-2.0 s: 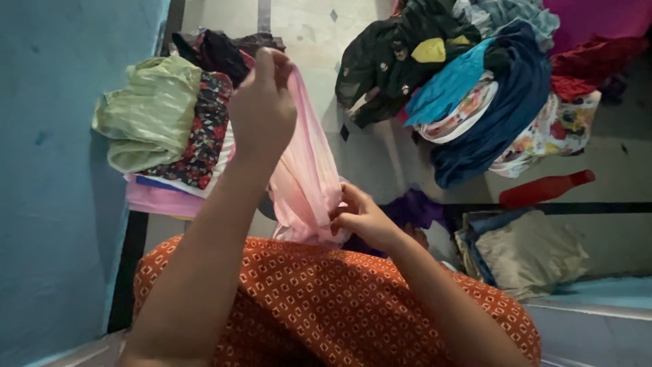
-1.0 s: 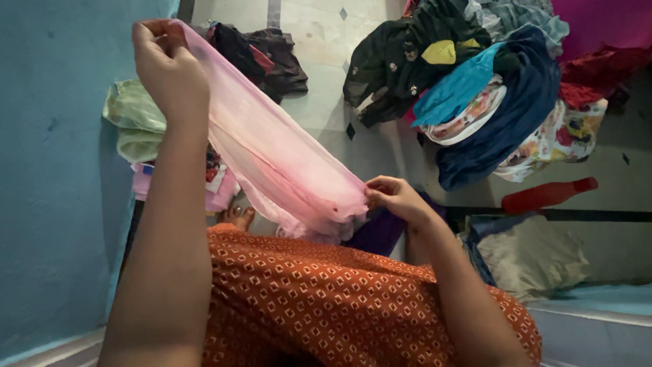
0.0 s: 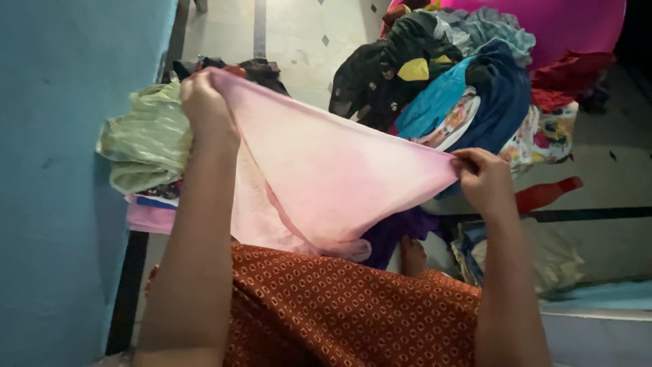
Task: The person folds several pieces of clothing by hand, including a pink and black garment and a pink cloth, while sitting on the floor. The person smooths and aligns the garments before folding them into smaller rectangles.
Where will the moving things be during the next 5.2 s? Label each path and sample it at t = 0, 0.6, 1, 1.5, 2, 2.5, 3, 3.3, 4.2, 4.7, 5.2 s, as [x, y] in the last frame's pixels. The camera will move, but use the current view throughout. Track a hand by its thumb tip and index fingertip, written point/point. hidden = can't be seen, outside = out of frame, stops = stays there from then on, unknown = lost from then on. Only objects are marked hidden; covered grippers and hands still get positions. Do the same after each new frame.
sheer pink cloth: [316, 175] [322, 234] [337, 239] [304, 197] [308, 194] [303, 184] [303, 180] [313, 180] [319, 168] [353, 173] [364, 211]
left hand: [205, 77]/[210, 72] [375, 190]/[374, 177] [371, 185]/[363, 185] [292, 103]/[286, 109] [287, 97]/[278, 103] [207, 74]/[203, 82] [201, 70]/[197, 81] [223, 73]/[217, 81] [210, 49]/[205, 55] [355, 35]/[351, 36] [381, 134]/[372, 136]
right hand: [459, 160]/[457, 153] [377, 183]/[379, 177] [376, 180]/[373, 177] [361, 206]/[356, 195] [392, 200]/[384, 183] [427, 217]/[429, 207] [476, 182]/[476, 175] [484, 185]/[489, 178] [514, 177]/[511, 172] [510, 167]/[509, 163] [396, 187]/[383, 182]

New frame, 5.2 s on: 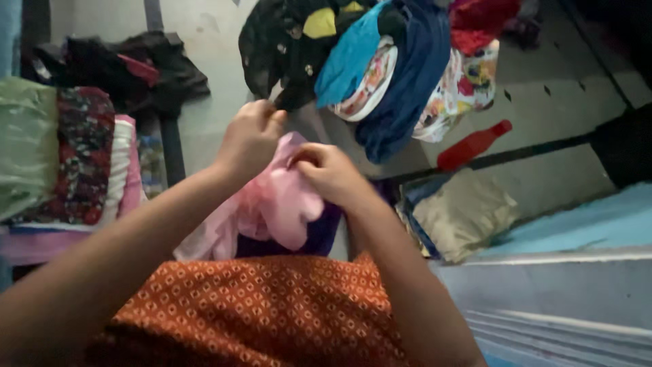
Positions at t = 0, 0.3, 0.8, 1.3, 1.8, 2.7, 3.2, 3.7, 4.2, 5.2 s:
sheer pink cloth: [277, 199] [261, 226] [265, 216] [220, 189] [250, 209] [232, 203] [221, 194] [194, 195] [211, 201] [183, 190]
left hand: [278, 113]/[271, 116] [233, 142]/[243, 141] [252, 160]/[253, 150] [142, 104]/[143, 97] [244, 157]/[250, 152] [218, 145]/[224, 142] [181, 114]/[183, 106] [112, 109]/[101, 79] [143, 102]/[137, 86] [85, 105]/[63, 69]
right hand: [304, 167]/[291, 165] [254, 176]/[250, 170] [264, 173]/[261, 168] [306, 143]/[296, 133] [272, 167]/[258, 155] [270, 173]/[253, 154] [285, 190]/[270, 179] [282, 199]/[276, 183] [270, 182]/[266, 178] [271, 184]/[269, 178]

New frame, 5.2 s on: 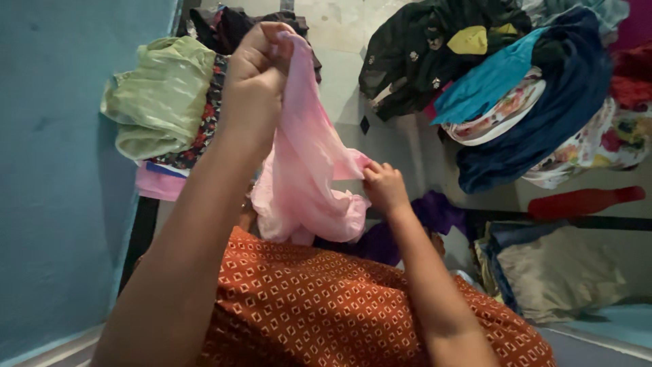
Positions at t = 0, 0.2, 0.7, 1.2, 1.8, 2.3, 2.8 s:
sheer pink cloth: [306, 163] [304, 155] [325, 144] [435, 127] [425, 209] [374, 124] [351, 88]
left hand: [287, 70]/[292, 36] [255, 50]/[253, 15] [227, 18]/[225, 3] outside outside [260, 5]/[254, 2] [306, 162]/[301, 159]
right hand: [366, 181]/[367, 175] [383, 160]/[384, 162] [455, 159]/[456, 154] [636, 154]/outside outside [525, 117]/[525, 110] [500, 163]/[496, 156]

